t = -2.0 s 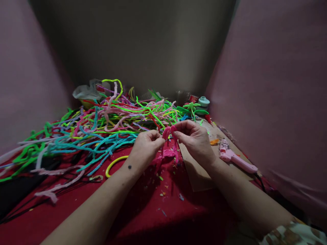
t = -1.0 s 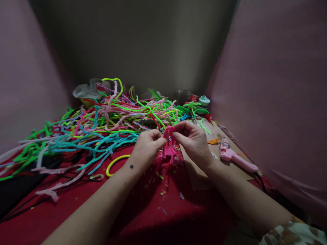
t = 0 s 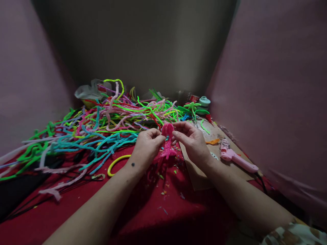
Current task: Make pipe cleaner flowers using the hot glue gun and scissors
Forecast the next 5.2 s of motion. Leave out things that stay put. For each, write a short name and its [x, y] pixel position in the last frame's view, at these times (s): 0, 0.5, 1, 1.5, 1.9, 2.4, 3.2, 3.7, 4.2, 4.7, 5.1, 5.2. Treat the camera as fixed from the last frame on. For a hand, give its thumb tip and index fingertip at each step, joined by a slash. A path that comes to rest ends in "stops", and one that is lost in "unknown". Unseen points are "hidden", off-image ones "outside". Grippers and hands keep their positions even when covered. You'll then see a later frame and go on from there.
pink pipe cleaner petal: [168, 130] [167, 130] [167, 130] [168, 131] [167, 134] [167, 138] [167, 137] [168, 138] [171, 130] [175, 129] stops
left hand: [165, 139]/[163, 142] [165, 138]/[164, 141] [164, 140]/[164, 141] [167, 132]/[162, 134] [163, 132]/[163, 133] [164, 134]/[167, 133] [162, 132]/[166, 134] [163, 134]/[167, 135] [166, 134]/[159, 111] [167, 130]/[165, 128] [168, 132]/[168, 132] [168, 132]/[168, 132]
right hand: [172, 132]/[173, 128] [167, 137]/[170, 141] [168, 136]/[166, 141] [167, 138]/[170, 143] [167, 142]/[170, 148] [168, 144]/[170, 151] [168, 142]/[174, 147] [168, 143]/[171, 143] [174, 134]/[172, 135] [182, 132]/[177, 132] [181, 134]/[176, 134] [181, 134]/[176, 134]

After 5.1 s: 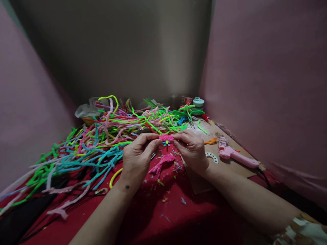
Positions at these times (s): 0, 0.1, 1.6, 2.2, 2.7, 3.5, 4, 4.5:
pink pipe cleaner petal: [167, 138] [166, 138] [162, 144] [161, 145] [162, 147] [165, 139] stops
left hand: [160, 140]/[160, 139] [160, 140]/[160, 140] [157, 140]/[158, 141] [156, 141]/[158, 143] [157, 142]/[159, 145] [152, 136]/[152, 139] [159, 139]/[157, 140] [165, 143]/[162, 147]
right hand: [173, 139]/[169, 140] [173, 140]/[169, 141] [165, 151]/[167, 152] [164, 153]/[166, 154] [162, 156]/[167, 157] [165, 147]/[170, 148] [165, 148]/[166, 148] [165, 148]/[168, 150]

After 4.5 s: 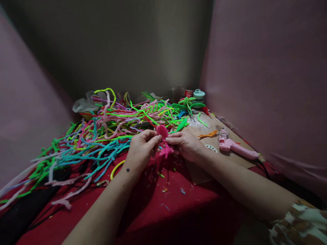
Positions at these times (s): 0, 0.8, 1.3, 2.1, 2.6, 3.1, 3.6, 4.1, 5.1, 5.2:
pink pipe cleaner petal: [162, 132] [164, 132] [173, 122] [170, 124] [163, 128] [163, 129] [153, 127] stops
pink hot glue gun: [229, 144] [229, 144] [229, 144] [229, 144] [229, 144] [229, 144] [229, 144] [230, 144] [221, 126] [211, 123]
left hand: [164, 136]/[161, 139] [165, 136]/[162, 140] [162, 135]/[158, 141] [160, 131]/[155, 147] [167, 136]/[167, 139] [168, 140]/[167, 138] [161, 134]/[161, 133] [161, 131]/[160, 137] [158, 130]/[155, 135] [158, 130]/[155, 136]
right hand: [164, 141]/[167, 143] [165, 141]/[169, 146] [171, 129]/[173, 131] [169, 132]/[174, 135] [167, 137]/[169, 140] [166, 139]/[170, 143] [165, 140]/[170, 145] [239, 148]/[235, 144] [217, 132]/[217, 133] [208, 129]/[209, 132]

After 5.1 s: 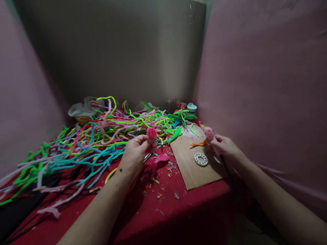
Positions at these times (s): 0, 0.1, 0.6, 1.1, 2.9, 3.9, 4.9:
pink pipe cleaner petal: [152, 133] [152, 133] [150, 132] [144, 130] [147, 134] stops
pink hot glue gun: [211, 136] [202, 133] [190, 112] [169, 131] [172, 137] stops
left hand: [157, 137]/[154, 142] [157, 137]/[153, 142] [154, 136]/[152, 141] [147, 135]/[144, 136] [149, 137]/[145, 139] stops
right hand: [207, 141]/[207, 142] [200, 138]/[200, 141] [191, 116]/[184, 117] [169, 140]/[164, 135] [172, 147]/[166, 145] stops

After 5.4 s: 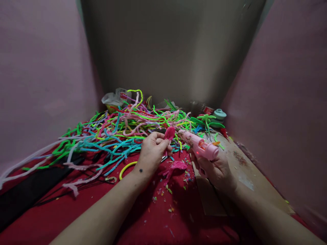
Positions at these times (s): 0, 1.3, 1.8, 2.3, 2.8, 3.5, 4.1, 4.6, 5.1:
right hand: [196, 156]/[188, 148] [196, 155]/[187, 144] [194, 157]/[186, 143] [194, 158]/[185, 144] [193, 158]/[183, 145] [194, 158]/[184, 146] [196, 158]/[183, 149] [195, 162]/[183, 152] unknown

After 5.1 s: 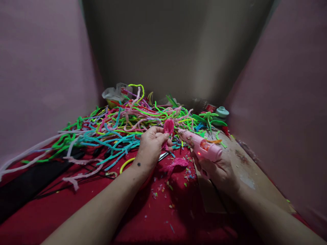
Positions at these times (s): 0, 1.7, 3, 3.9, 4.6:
pink pipe cleaner petal: [169, 127] [168, 127] [175, 132] stops
pink hot glue gun: hidden [200, 148] [207, 146] [205, 147] hidden
left hand: [172, 133]/[167, 133] [170, 133]/[167, 134] [172, 139]/[172, 138] stops

